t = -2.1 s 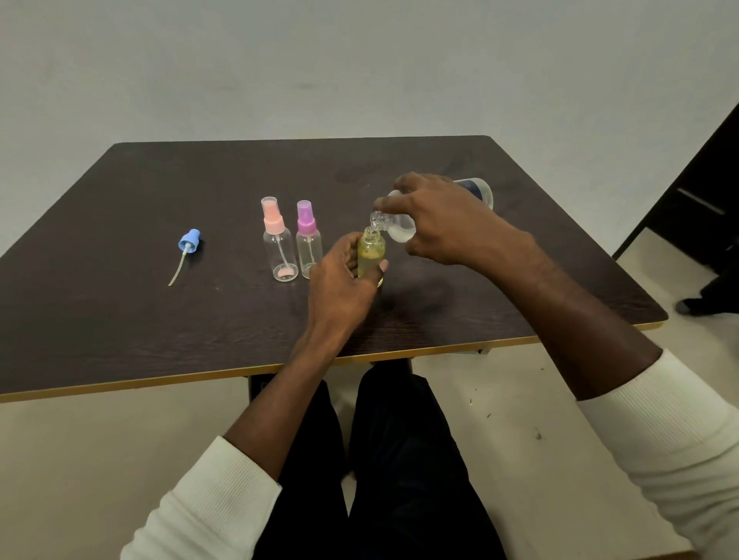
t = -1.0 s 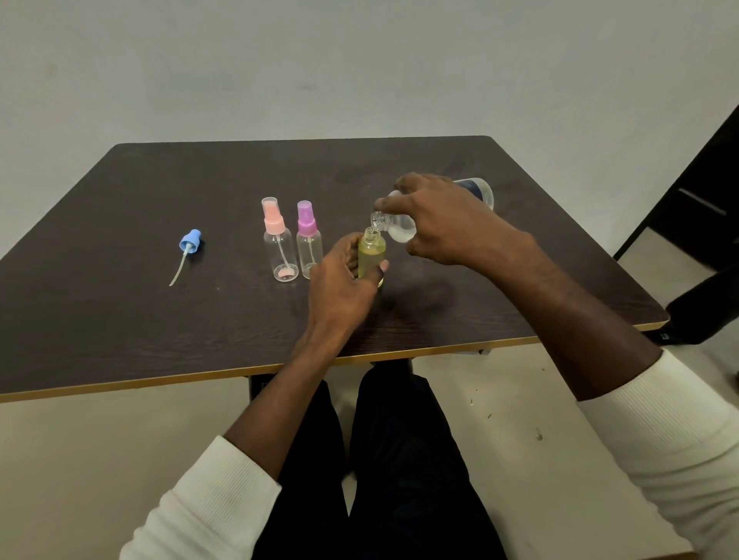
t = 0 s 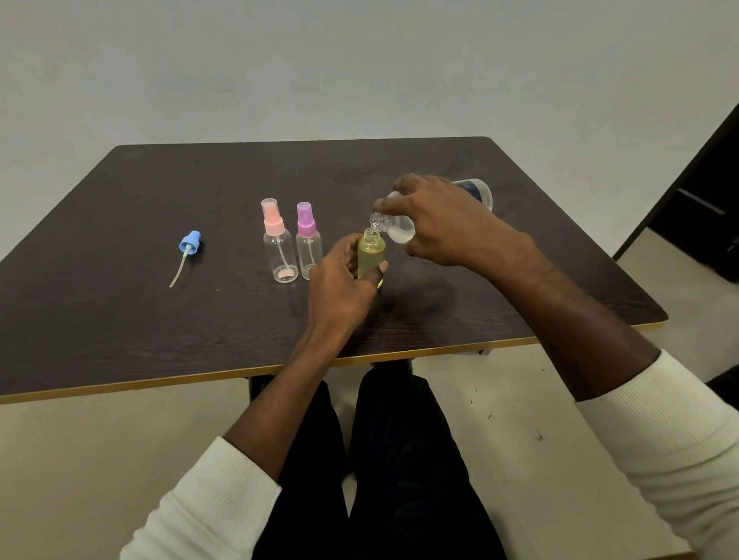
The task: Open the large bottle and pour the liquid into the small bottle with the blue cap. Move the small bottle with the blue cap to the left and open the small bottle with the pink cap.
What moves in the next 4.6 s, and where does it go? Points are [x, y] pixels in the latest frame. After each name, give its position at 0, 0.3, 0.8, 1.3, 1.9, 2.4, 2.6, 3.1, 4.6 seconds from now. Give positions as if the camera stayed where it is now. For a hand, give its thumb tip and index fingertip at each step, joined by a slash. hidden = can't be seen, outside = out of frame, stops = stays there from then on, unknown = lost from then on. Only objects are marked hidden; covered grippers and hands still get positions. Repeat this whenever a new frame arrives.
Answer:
large clear bottle with blue label: [433, 211] [434, 212] [433, 211] [433, 211] [433, 212] [430, 216] [425, 222] stops
small yellowish bottle: [371, 259] [371, 259] [371, 259] [372, 259] [370, 260] [370, 258] [371, 259] [371, 257] [82, 251]
left hand: [386, 263]/[375, 237] [385, 262]/[374, 236] [386, 263]/[373, 235] [387, 263]/[373, 236] [385, 262]/[373, 237] [386, 264]/[373, 237] [386, 264]/[374, 237] [386, 263]/[372, 236] [118, 251]/[82, 229]
right hand: [406, 237]/[374, 198] [407, 237]/[375, 198] [406, 238]/[374, 199] [406, 237]/[375, 198] [406, 239]/[373, 199] [403, 244]/[374, 199] [400, 245]/[379, 196] [400, 212]/[419, 169] [186, 254]/[170, 249]

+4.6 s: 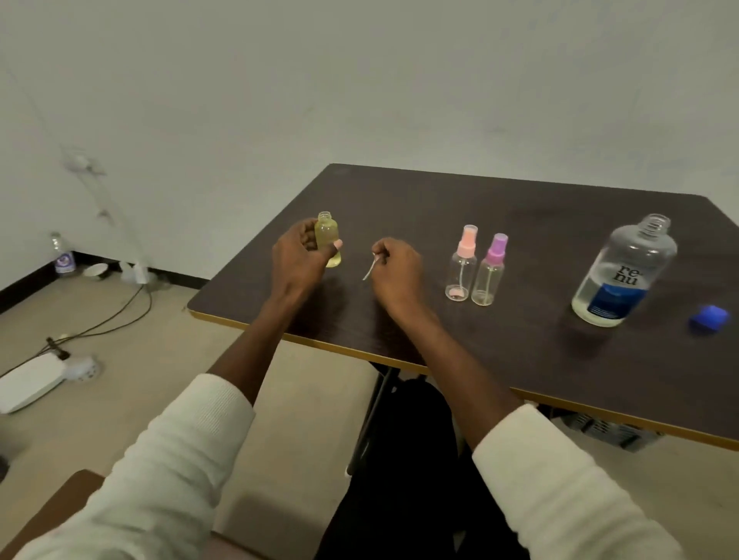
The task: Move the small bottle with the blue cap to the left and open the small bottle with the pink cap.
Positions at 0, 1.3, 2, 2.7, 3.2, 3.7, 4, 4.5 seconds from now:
blue spray cap with tube: [381, 252] [366, 243] [352, 243] stops
small clear bottle: [461, 277] [461, 277] [461, 277] [461, 277] [458, 272] [418, 266] [421, 282] [430, 280]
pale pink spray cap with tube: [468, 242] [468, 242] [468, 242] [468, 242] [459, 235] [413, 221] [422, 237] [431, 237]
left hand: [341, 244]/[322, 223] [345, 239]/[326, 218] [328, 231]/[311, 211] [432, 269]/[426, 248] [468, 248]/[457, 231] [414, 229]/[420, 224] [419, 238]/[431, 237] [420, 241]/[429, 235]
right hand: [384, 257]/[373, 250] [385, 249]/[374, 248] [372, 242]/[359, 240] [509, 260]/[502, 259] [494, 285]/[495, 280] [424, 266]/[424, 253] [420, 279]/[412, 271] [421, 278]/[427, 266]

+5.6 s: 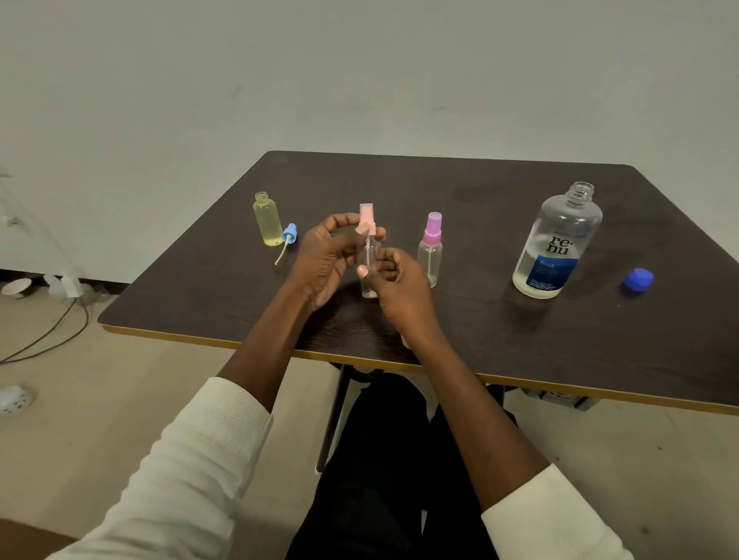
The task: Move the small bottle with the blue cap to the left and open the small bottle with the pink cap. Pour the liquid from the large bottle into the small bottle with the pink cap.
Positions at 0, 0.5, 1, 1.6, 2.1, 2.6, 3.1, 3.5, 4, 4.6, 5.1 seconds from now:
small clear bottle: [369, 269] [371, 271] [378, 263] [377, 264] [377, 264] [378, 264] [390, 253] [482, 262] [499, 268] [488, 269] [489, 271]
pale pink spray cap with tube: [367, 221] [361, 213] [359, 218] [358, 227] stops
left hand: [366, 232]/[365, 222] [357, 218]/[355, 216] [368, 214]/[355, 228] [362, 220]/[349, 231] [362, 220]/[351, 235] [362, 215]/[347, 239] [336, 213]/[342, 229] [489, 272]/[465, 246] [519, 276]/[506, 252] [507, 275]/[494, 254] [507, 277]/[491, 250]
right hand: [360, 266]/[368, 253] [360, 270]/[370, 254] [368, 266]/[382, 249] [368, 267]/[384, 249] [368, 267]/[384, 250] [368, 267]/[383, 251] [381, 261]/[397, 242] [483, 277]/[499, 254] [558, 252]/[606, 235] [537, 249]/[560, 213] [537, 275]/[541, 221]

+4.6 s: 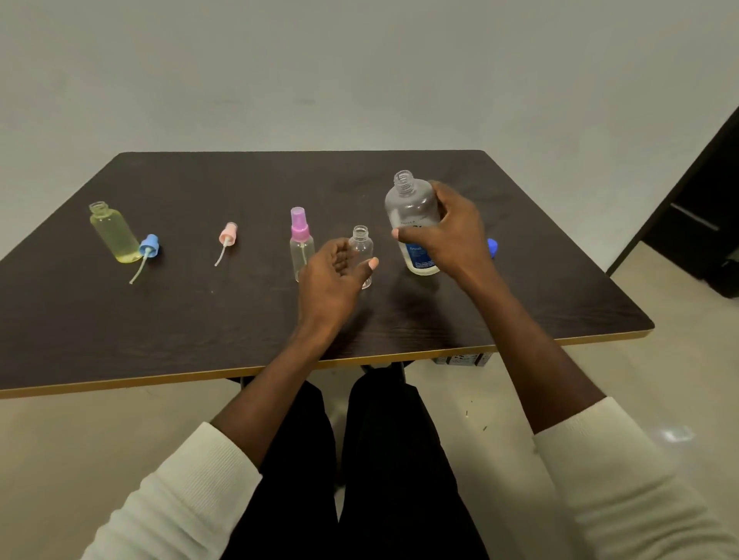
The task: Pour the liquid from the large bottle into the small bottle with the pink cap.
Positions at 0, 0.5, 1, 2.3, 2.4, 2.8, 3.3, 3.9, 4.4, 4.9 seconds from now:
right hand: [394, 232]/[411, 197] [400, 255]/[397, 206] [404, 257]/[398, 212] [406, 251]/[396, 197] [407, 249]/[397, 195] [407, 245]/[395, 193] [406, 250]/[393, 193] [404, 250]/[393, 195] [407, 245]/[391, 190] [408, 242]/[390, 191]

